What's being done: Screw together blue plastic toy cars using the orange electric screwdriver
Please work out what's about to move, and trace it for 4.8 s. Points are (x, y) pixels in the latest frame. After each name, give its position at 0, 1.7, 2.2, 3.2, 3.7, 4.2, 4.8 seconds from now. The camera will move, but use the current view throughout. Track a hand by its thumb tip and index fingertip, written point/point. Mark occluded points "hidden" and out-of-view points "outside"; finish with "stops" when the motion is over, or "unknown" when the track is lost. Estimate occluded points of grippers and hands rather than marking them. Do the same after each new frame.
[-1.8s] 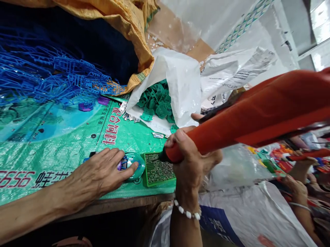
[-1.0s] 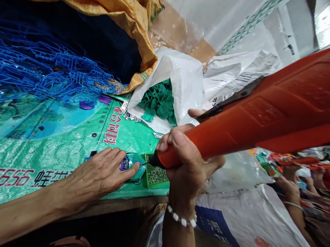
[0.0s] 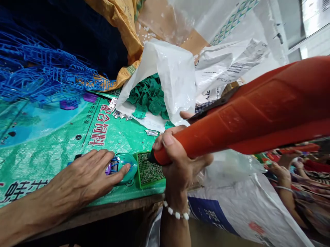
orange electric screwdriver: hidden (227, 111) (202, 105) (239, 126) (235, 112) (231, 111) hidden
left hand: (104, 167)/(128, 165) (110, 168)/(131, 164) (117, 169)/(133, 163) (110, 167)/(131, 164) (110, 169)/(129, 166) (109, 169)/(129, 164) (114, 169)/(131, 162)

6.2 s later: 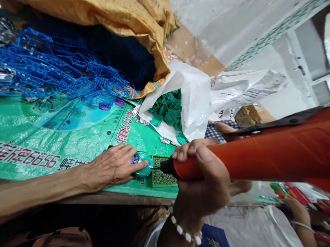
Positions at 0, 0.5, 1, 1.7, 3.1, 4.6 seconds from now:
orange electric screwdriver: (258, 156) (240, 137) (241, 137) (245, 137) (261, 144) (245, 138)
blue and teal toy car: (133, 161) (120, 155) (122, 162) (124, 163) hidden (123, 163)
left hand: (133, 167)/(147, 161) (132, 140)/(133, 137) (128, 152)/(137, 147) (120, 174)/(135, 160) unknown
right hand: (197, 142)/(220, 127) (187, 137)/(189, 137) (187, 138)/(185, 144) (184, 142)/(196, 133) (190, 141)/(202, 135) (186, 136)/(196, 133)

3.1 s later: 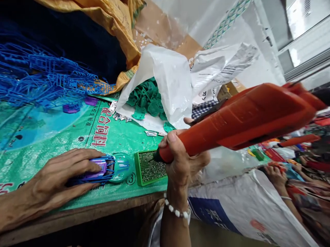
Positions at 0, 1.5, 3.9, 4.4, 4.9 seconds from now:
orange electric screwdriver: (237, 120) (221, 117) (158, 105) hidden (196, 125)
right hand: (168, 130)/(182, 122) (163, 126)/(175, 121) (113, 112)/(131, 104) (89, 120)/(114, 108) (141, 117)/(168, 84)

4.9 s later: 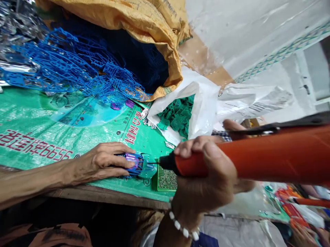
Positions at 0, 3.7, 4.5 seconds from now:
orange electric screwdriver: (253, 158) (243, 145) (265, 150)
left hand: (127, 171)/(135, 167) (125, 172)/(136, 169) (120, 164)/(133, 167)
right hand: (201, 137)/(228, 120) (201, 130)/(213, 118) (195, 143)/(209, 136)

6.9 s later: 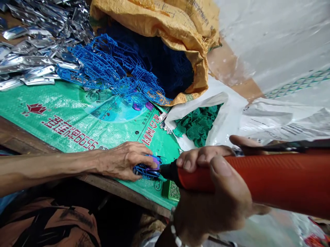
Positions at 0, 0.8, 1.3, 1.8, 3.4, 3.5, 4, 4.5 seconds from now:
orange electric screwdriver: (263, 177) (270, 194) (275, 200) (266, 192) (262, 195) (265, 195) outside (268, 141)
blue and teal toy car: (150, 167) (151, 168) (151, 168) (151, 168) (150, 169) (150, 169) (152, 169) (150, 145)
left hand: (144, 173)/(155, 170) (144, 174)/(157, 169) (144, 172)/(157, 169) (144, 172)/(157, 168) (142, 172)/(156, 171) (142, 172)/(155, 171) (141, 172)/(159, 165) (148, 144)/(151, 136)
right hand: (205, 149)/(226, 145) (249, 163)/(254, 173) (237, 166)/(224, 180) (247, 167)/(223, 175) (207, 161)/(238, 150) (202, 160)/(235, 150) (244, 160)/(280, 149) (217, 157)/(250, 150)

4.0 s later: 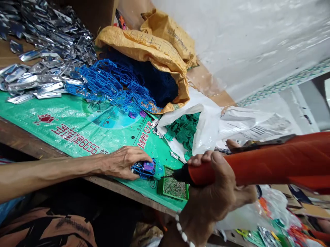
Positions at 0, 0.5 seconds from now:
orange electric screwdriver: (258, 166) (228, 137)
blue and teal toy car: (147, 169) (145, 147)
left hand: (138, 173)/(153, 165) (144, 146)/(146, 140)
right hand: (209, 149)/(230, 141) (196, 151)/(220, 146)

